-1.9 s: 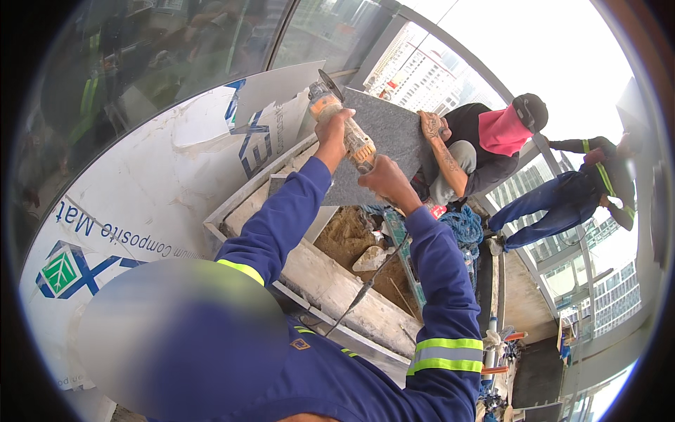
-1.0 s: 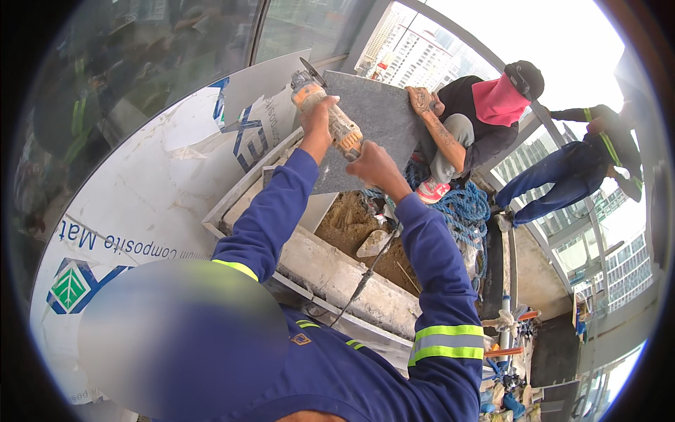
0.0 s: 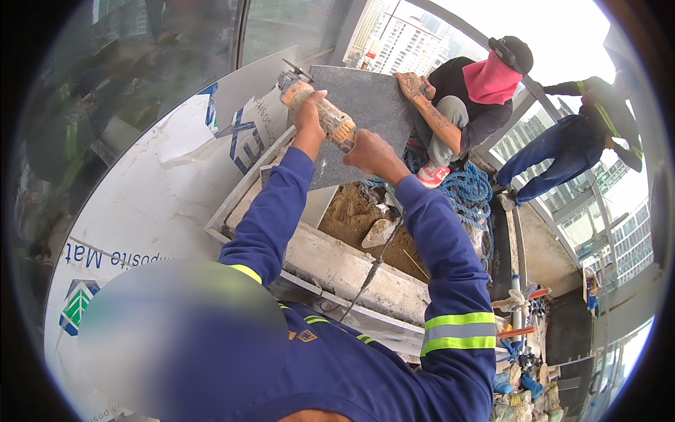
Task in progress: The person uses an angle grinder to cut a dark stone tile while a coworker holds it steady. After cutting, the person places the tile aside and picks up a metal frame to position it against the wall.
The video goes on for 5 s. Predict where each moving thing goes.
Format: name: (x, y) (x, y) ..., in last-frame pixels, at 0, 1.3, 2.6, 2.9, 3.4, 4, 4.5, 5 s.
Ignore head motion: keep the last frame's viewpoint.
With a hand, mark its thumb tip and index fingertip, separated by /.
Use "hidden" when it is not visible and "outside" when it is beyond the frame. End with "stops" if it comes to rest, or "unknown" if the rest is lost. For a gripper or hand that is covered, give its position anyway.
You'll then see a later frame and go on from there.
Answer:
right hand: (348, 159)/(358, 150) (374, 148)/(377, 140) (373, 147)/(378, 135) (376, 147)/(381, 133) (362, 149)/(371, 137) (351, 156)/(363, 148) (345, 160)/(357, 150) (374, 147)/(376, 138)

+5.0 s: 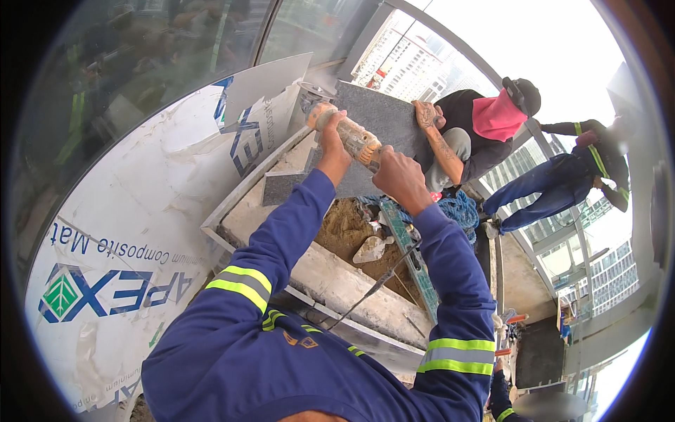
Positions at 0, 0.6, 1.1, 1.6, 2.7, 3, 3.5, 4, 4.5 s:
right hand: (386, 170)/(389, 161) (399, 164)/(402, 153) (408, 163)/(410, 151) stops

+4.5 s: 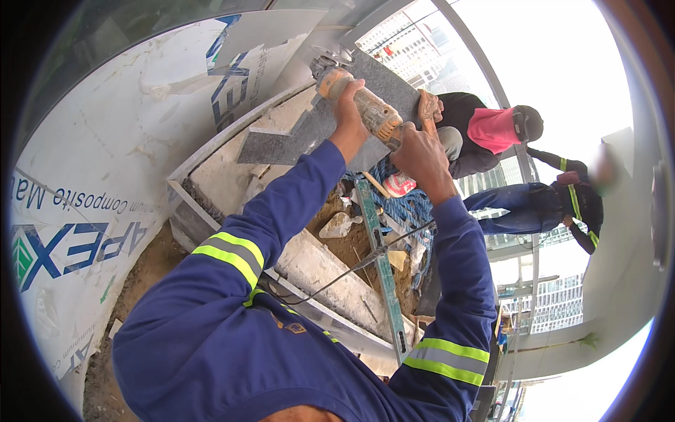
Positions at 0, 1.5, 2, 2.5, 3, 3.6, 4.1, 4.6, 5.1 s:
orange and grey angle grinder: (363, 101) (362, 100) (365, 92) (361, 94) (359, 91) (351, 99) (356, 96) (353, 96) (348, 103)
right hand: (406, 150)/(410, 141) (406, 147)/(410, 139) (406, 142)/(414, 128) (404, 144)/(410, 135) (397, 146)/(404, 138) (382, 155)/(391, 145) (386, 153)/(395, 145) (375, 157)/(386, 148) (384, 161)/(391, 152)

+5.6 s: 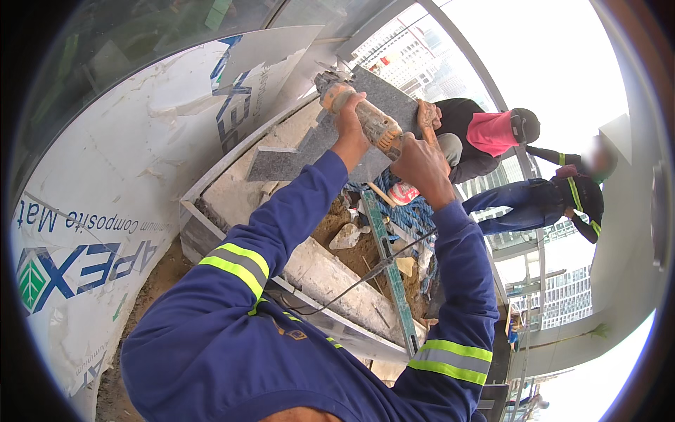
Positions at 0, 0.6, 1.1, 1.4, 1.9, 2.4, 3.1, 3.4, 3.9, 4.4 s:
orange and grey angle grinder: (364, 113) (367, 111) (359, 118) (361, 119) (359, 121) (357, 120) (359, 122) (356, 121) (316, 169) (324, 169)
left hand: (362, 94)/(360, 98) (362, 91)/(363, 93) (362, 100)/(358, 101) (362, 101)/(358, 103) (361, 104)/(357, 105) (359, 101)/(353, 103) (363, 104)/(358, 104) (360, 105)/(354, 106) (322, 154)/(320, 157) (328, 155)/(327, 157)
right hand: (406, 160)/(410, 151) (413, 154)/(418, 140) (403, 164)/(406, 155) (402, 168)/(406, 157) (396, 172)/(402, 162) (395, 170)/(402, 160) (398, 171)/(403, 163) (393, 172)/(401, 163) (351, 217)/(361, 207) (357, 216)/(365, 207)

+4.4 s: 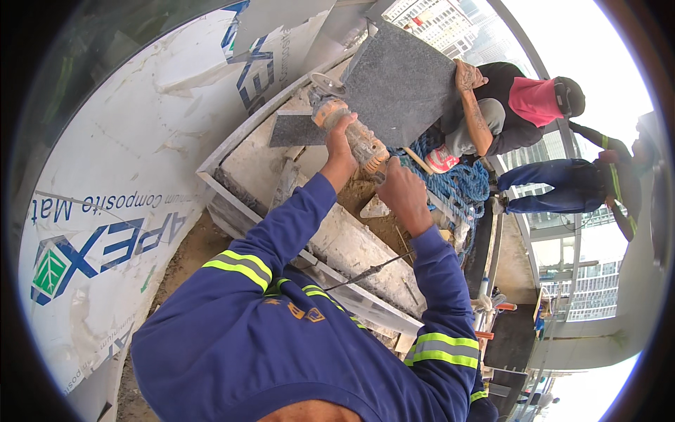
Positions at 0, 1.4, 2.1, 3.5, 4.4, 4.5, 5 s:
orange and grey angle grinder: (349, 130) (347, 127) (344, 128) (356, 364) (277, 371) (266, 373) (233, 382)
left hand: (353, 115)/(353, 117) (344, 109)/(348, 111) (348, 108)/(344, 110) (377, 367)/(373, 365) (267, 303)/(267, 296) (251, 285)/(252, 276) (231, 277)/(223, 266)
right hand: (386, 181)/(396, 172) (392, 169)/(395, 163) (372, 178)/(382, 168) (317, 384)/(314, 389) (235, 378)/(228, 381) (224, 377)/(218, 379) (206, 369)/(200, 368)

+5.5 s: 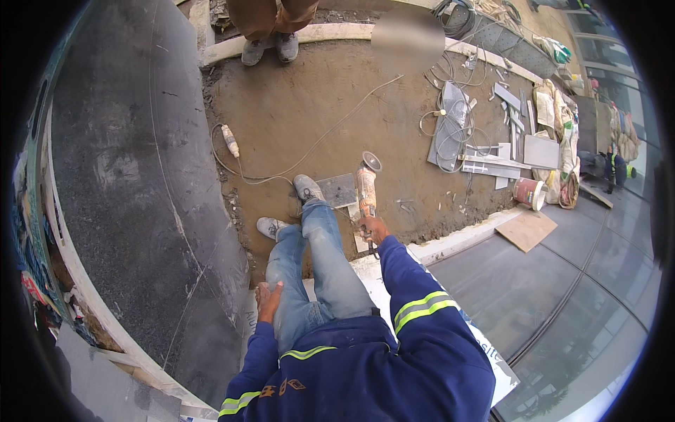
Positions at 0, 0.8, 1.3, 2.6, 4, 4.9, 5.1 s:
orange and grey angle grinder: (367, 193) (381, 131) (370, 135) hidden hidden hidden hidden
left hand: (281, 283)/(267, 286) (239, 299)/(252, 301) (248, 307)/(263, 307) outside/(211, 412) outside outside/(226, 421) (225, 409)/(226, 405)
right hand: (358, 221)/(360, 223) (364, 150)/(364, 152) (354, 180)/(359, 183) unknown

